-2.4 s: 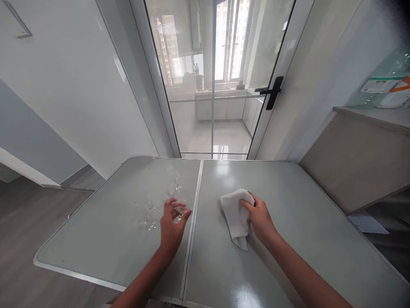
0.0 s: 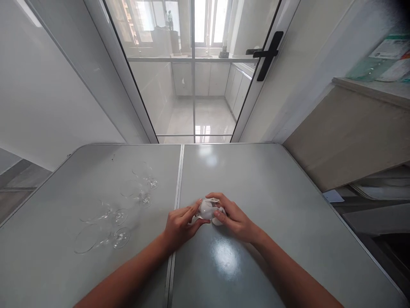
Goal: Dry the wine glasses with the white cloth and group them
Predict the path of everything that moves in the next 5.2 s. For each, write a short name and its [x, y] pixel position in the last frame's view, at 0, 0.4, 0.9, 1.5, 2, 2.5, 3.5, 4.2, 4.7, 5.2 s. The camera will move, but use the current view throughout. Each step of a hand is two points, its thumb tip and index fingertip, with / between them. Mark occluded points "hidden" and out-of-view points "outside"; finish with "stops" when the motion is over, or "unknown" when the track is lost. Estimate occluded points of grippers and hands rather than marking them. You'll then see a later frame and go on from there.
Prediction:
white cloth: [210, 210] [211, 213] [219, 209] [220, 210] [218, 210] [238, 190] [222, 221] [203, 218] [200, 235] [227, 188]
clear wine glass: [204, 211] [206, 214] [210, 210] [211, 211] [207, 211] [208, 199] [215, 215] [202, 210] [193, 210] [185, 202]
left hand: [205, 218]/[202, 200] [206, 221]/[205, 202] [204, 218]/[206, 203] [204, 219]/[207, 203] [201, 218]/[205, 203] [201, 212]/[201, 192] [204, 221]/[208, 222] [199, 216]/[194, 224] [196, 215]/[194, 194] [193, 210]/[180, 190]
right hand: [215, 212]/[207, 200] [215, 213]/[206, 197] [223, 204]/[215, 197] [225, 206]/[216, 199] [225, 205]/[214, 196] [255, 181]/[247, 178] [227, 199]/[211, 205] [207, 207]/[206, 209] [197, 219]/[203, 222] [231, 185]/[226, 188]

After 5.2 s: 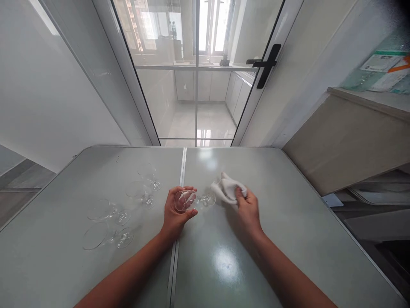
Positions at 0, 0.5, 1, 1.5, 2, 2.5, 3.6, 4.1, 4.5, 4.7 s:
white cloth: [229, 190] [218, 196] [228, 211] [215, 209] [256, 182] [250, 184] [200, 185] [220, 191] [212, 195] [214, 200]
clear wine glass: [191, 201] [203, 213] [199, 208] [201, 210] [258, 164] [249, 165] stops
clear wine glass: [151, 177] [151, 177] [151, 177] [151, 177] [151, 177] [151, 177] [182, 169] [193, 197] [200, 199] [204, 203]
left hand: [196, 211]/[184, 191] [208, 231]/[197, 207] [203, 220]/[192, 198] [204, 232]/[195, 197] [203, 216]/[186, 221] [204, 217]/[186, 222] [176, 192]/[181, 195] [192, 201]/[195, 192] [201, 209]/[195, 193] [201, 211]/[197, 196]
right hand: [233, 187]/[228, 190] [215, 199]/[213, 197] [221, 197]/[227, 213] [218, 207]/[213, 207] [247, 167]/[248, 171] [241, 169]/[243, 170] [190, 165]/[191, 167] [225, 173]/[216, 176] [219, 184]/[212, 179] [209, 214]/[207, 180]

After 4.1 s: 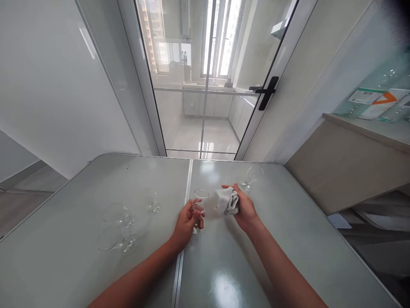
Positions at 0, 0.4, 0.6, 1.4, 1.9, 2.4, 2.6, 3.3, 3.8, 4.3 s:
white cloth: [226, 202] [219, 205] [221, 210] [223, 228] [219, 219] [219, 219] [220, 220] [225, 220] [245, 196] [220, 213]
clear wine glass: [199, 208] [206, 210] [210, 214] [217, 230] [214, 221] [214, 221] [214, 222] [216, 225] [208, 213] [214, 224]
left hand: [200, 211]/[202, 203] [207, 219]/[202, 203] [208, 222]/[205, 205] [215, 231]/[213, 243] [215, 231]/[215, 218] [211, 227]/[215, 214] [215, 230]/[214, 225] [216, 231]/[215, 218] [212, 224]/[213, 216] [210, 230]/[211, 226]
right hand: [231, 185]/[222, 188] [226, 195]/[219, 190] [217, 223]/[215, 191] [228, 229]/[215, 208] [225, 203]/[217, 198] [225, 205]/[215, 201] [227, 203]/[217, 200] [232, 200]/[224, 202] [247, 208]/[238, 195] [229, 204]/[225, 212]

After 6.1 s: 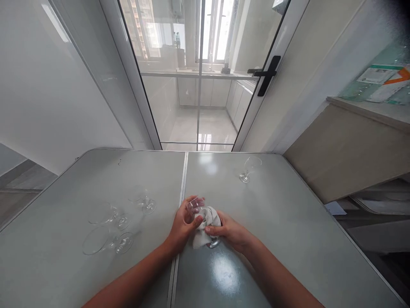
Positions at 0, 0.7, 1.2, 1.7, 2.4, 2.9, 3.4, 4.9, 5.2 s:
white cloth: [206, 228] [207, 238] [212, 219] [213, 204] [212, 209] [216, 207] [217, 211] [230, 201] [273, 189]
clear wine glass: [198, 214] [200, 216] [201, 216] [193, 212] [202, 228] [203, 231] [204, 232] [227, 199] [278, 183]
left hand: [202, 217]/[197, 199] [195, 221]/[197, 197] [198, 225]/[196, 198] [202, 223]/[185, 207] [207, 234]/[200, 224] [207, 233]/[202, 228] [208, 234]/[203, 227] [201, 228]/[194, 199] [198, 217]/[198, 211]
right hand: [206, 229]/[200, 221] [205, 222]/[201, 227] [210, 207]/[209, 212] [222, 195]/[207, 196] [210, 207]/[210, 198] [210, 208]/[211, 201] [210, 209]/[211, 207] [229, 201]/[223, 199] [267, 184]/[267, 185]

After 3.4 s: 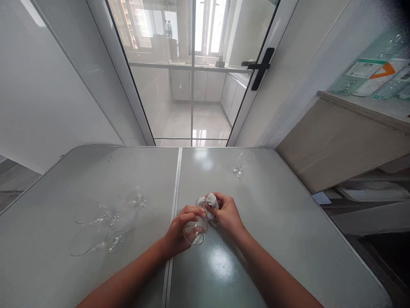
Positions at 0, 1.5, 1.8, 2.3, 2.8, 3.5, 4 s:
white cloth: [211, 205] [223, 195] [264, 182] [259, 182] [257, 174] [177, 215] [174, 201]
clear wine glass: [197, 226] [221, 193] [270, 176] [264, 173] [262, 165] stops
clear wine glass: [135, 197] [135, 197] [135, 197] [135, 197] [135, 197] [135, 197] [150, 197]
left hand: [202, 228]/[197, 221] [195, 222]/[187, 194] [191, 212]/[192, 206] [192, 210]/[194, 209] [193, 211]/[192, 221] [179, 194]/[187, 204] [183, 194]/[189, 195]
right hand: [204, 203]/[205, 201] [222, 195]/[216, 194] [259, 177]/[259, 178] [255, 179]/[256, 179] [252, 170]/[254, 170] [175, 204]/[165, 203] [166, 187]/[168, 192]

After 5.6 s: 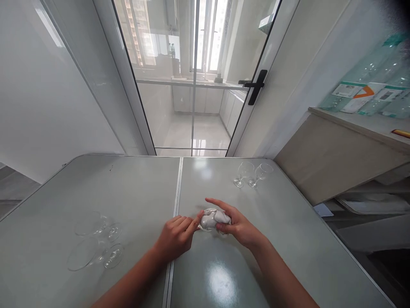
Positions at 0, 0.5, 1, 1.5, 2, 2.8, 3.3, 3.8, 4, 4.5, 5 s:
white cloth: [215, 219] [210, 224] [215, 226] [217, 220] [221, 222] [206, 205] [219, 221] [199, 247] [188, 244] [203, 234] hidden
clear wine glass: [205, 222] [201, 226] [206, 227] [211, 220] [210, 224] [201, 219] [211, 232] [197, 217] [196, 217] [197, 220] [198, 213]
left hand: [194, 226]/[205, 215] [199, 226]/[200, 237] [202, 230]/[198, 241] [200, 231]/[209, 221] [204, 231]/[207, 220] [195, 221]/[197, 223] [201, 235]/[204, 228] [197, 226]/[193, 238] [197, 227]/[193, 237] [201, 227]/[203, 227] [198, 223]/[199, 230]
right hand: [215, 226]/[207, 201] [215, 237]/[204, 213] [219, 227]/[209, 203] [221, 202]/[213, 197] [223, 228]/[215, 222] [203, 229]/[198, 226] [220, 213]/[210, 225] [201, 223]/[192, 209] [193, 226]/[191, 216] [202, 222]/[199, 222] unknown

